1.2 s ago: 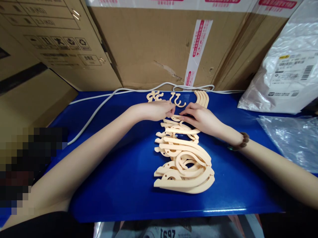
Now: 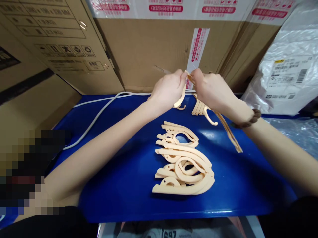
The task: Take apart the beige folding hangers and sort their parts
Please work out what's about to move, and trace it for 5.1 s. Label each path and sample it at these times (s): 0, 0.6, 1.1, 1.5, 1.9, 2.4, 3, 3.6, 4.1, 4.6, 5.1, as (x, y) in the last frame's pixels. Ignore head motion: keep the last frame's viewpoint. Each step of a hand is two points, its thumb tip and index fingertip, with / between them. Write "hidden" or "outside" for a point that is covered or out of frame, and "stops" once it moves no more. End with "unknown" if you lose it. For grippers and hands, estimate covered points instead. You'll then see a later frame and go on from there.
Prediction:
beige folding hanger: (216, 111) (231, 107) (183, 70) (179, 83) (178, 93) (168, 102) (172, 99) (191, 94) (207, 93) (216, 87) (196, 78)
beige hanger end clip: (181, 98) (152, 100) hidden hidden hidden hidden hidden hidden hidden hidden hidden
beige hanger arm: hidden hidden hidden hidden (207, 89) (211, 105) (206, 106) stops
beige hanger hook: hidden hidden hidden hidden hidden hidden hidden hidden (181, 91) (175, 102) hidden
left hand: (186, 73)/(183, 81) (158, 94)/(153, 94) (183, 82)/(187, 84) (185, 91)/(191, 91) (182, 96)/(181, 97) (180, 74)/(179, 91) (186, 82)/(177, 93) (179, 83)/(176, 89) (181, 86)/(178, 94) (176, 98)/(170, 104) (183, 81)/(187, 92)
right hand: (194, 84)/(195, 86) (206, 71)/(197, 77) (214, 70)/(227, 63) (196, 84)/(195, 83) (207, 91)/(208, 96) (210, 96)/(213, 96) (207, 99)/(206, 96) (186, 87)/(189, 96) (200, 80)/(197, 89) (205, 71)/(201, 81) (216, 70)/(228, 64)

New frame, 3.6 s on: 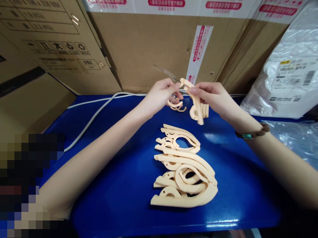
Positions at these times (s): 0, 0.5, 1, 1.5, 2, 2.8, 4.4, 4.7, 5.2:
beige folding hanger: (193, 96) (210, 96) (220, 89) (198, 79) (190, 89) (215, 105) (209, 108) stops
beige hanger hook: hidden (182, 93) (175, 104) hidden hidden (175, 105) stops
beige hanger end clip: hidden hidden hidden hidden (176, 99) (161, 107) (157, 105) stops
left hand: (179, 84)/(177, 91) (182, 87)/(179, 96) (176, 100)/(170, 106) (184, 82)/(188, 94) (185, 83)/(186, 98) (167, 105)/(165, 94) (189, 118)/(193, 114) (193, 121)/(193, 113) (193, 118)/(195, 111)
right hand: (187, 89)/(191, 98) (202, 82)/(199, 91) (208, 73)/(203, 82) (220, 71)/(233, 65) (195, 92)/(190, 94) (217, 109)/(213, 107) (212, 116)/(205, 115) stops

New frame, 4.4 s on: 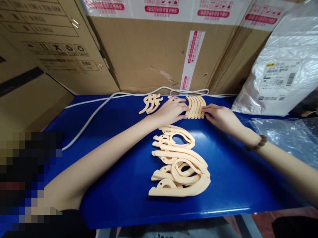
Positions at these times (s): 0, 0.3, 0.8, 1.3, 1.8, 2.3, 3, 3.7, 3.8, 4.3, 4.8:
beige folding hanger: (187, 157) (187, 157) (187, 157) (187, 157) (190, 156) (204, 98) (212, 94) (218, 103) (221, 102) (217, 105) (192, 85)
beige hanger end clip: hidden hidden hidden hidden hidden hidden (181, 99) (161, 99) (154, 101) (152, 103) hidden
left hand: (185, 117)/(189, 113) (188, 119)/(189, 112) (189, 117)/(190, 110) (187, 112)/(188, 104) (184, 102)/(186, 102) (173, 79)/(177, 81) (175, 73)/(175, 89) (165, 86)/(159, 94) (156, 87)/(152, 96) (150, 96)/(145, 94) (182, 85)/(177, 96)
right hand: (206, 114)/(200, 114) (206, 114)/(200, 114) (206, 113)/(201, 113) (186, 143)/(191, 138) (181, 141)/(184, 142) (192, 74)/(196, 80) (191, 76)/(193, 75) (188, 86)/(192, 93) (193, 82)/(194, 90) (193, 76)/(193, 85) (205, 73)/(214, 70)

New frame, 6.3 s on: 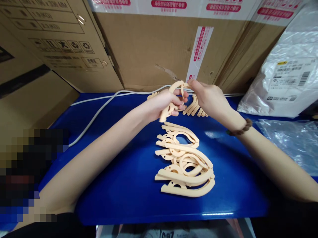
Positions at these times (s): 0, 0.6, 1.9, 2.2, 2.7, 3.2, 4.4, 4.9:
beige folding hanger: (179, 89) (188, 100) hidden (192, 80) (201, 84) (213, 87) (188, 83) (192, 94)
beige hanger arm: hidden (218, 108) (210, 107) stops
beige hanger hook: hidden hidden hidden hidden (184, 84) (171, 103) hidden hidden
left hand: (184, 107)/(186, 100) (192, 102)/(194, 101) unknown
right hand: (195, 90)/(187, 86) (214, 98)/(214, 101) (202, 84)/(199, 93) (190, 81)/(190, 83) (202, 80)/(196, 86) (210, 70)/(203, 70) (198, 85)/(196, 80) (192, 86)/(187, 95)

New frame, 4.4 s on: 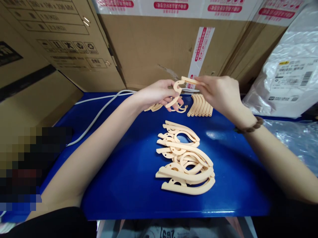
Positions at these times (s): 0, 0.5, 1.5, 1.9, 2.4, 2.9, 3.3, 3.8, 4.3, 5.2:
beige folding hanger: (189, 83) (193, 94) (218, 103) (214, 105) (213, 105) hidden hidden hidden hidden hidden
beige folding hanger: (191, 153) (191, 153) (191, 153) (191, 153) (191, 153) (201, 134) (219, 113) (233, 105) (222, 90) (178, 89)
beige hanger end clip: hidden (180, 86) (162, 101) (161, 101) hidden hidden hidden hidden hidden hidden
beige hanger end clip: hidden hidden hidden hidden hidden hidden (186, 102) (173, 98) (162, 104) hidden
left hand: (181, 95)/(181, 92) (179, 82)/(177, 91) (165, 106)/(166, 96) (162, 105)/(163, 96) (170, 104)/(168, 92) (190, 95)/(194, 104) (187, 73)/(186, 88) (174, 83)/(172, 92) (169, 88)/(169, 92) (184, 99)/(186, 99)
right hand: (199, 85)/(197, 79) (193, 86)/(188, 95) (223, 109)/(221, 109) (222, 112)/(214, 106) (193, 133)/(194, 127) (192, 110)/(198, 115) (201, 84)/(200, 87) (202, 85)/(204, 95) (234, 50)/(232, 49) (190, 91)/(187, 96)

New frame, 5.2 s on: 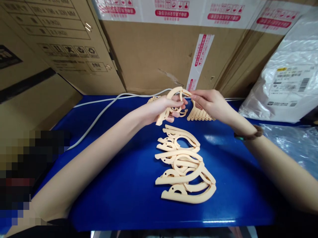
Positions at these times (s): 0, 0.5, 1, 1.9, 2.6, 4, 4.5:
beige folding hanger: (178, 94) (174, 98) (176, 98) (197, 84) (214, 77) (200, 105) (199, 107)
beige hanger hook: hidden hidden hidden (174, 96) (176, 109) (174, 108) hidden
left hand: (184, 104)/(186, 104) (181, 102)/(176, 103) (185, 100)/(179, 105) (179, 78)/(173, 94) (184, 90)/(183, 101) (164, 99)/(163, 93) (188, 120)/(193, 108)
right hand: (190, 95)/(187, 100) (198, 100)/(198, 105) (197, 99)/(197, 101) (194, 82)/(191, 80) (230, 54)/(235, 51) (206, 108)/(203, 109) (203, 113)/(199, 110)

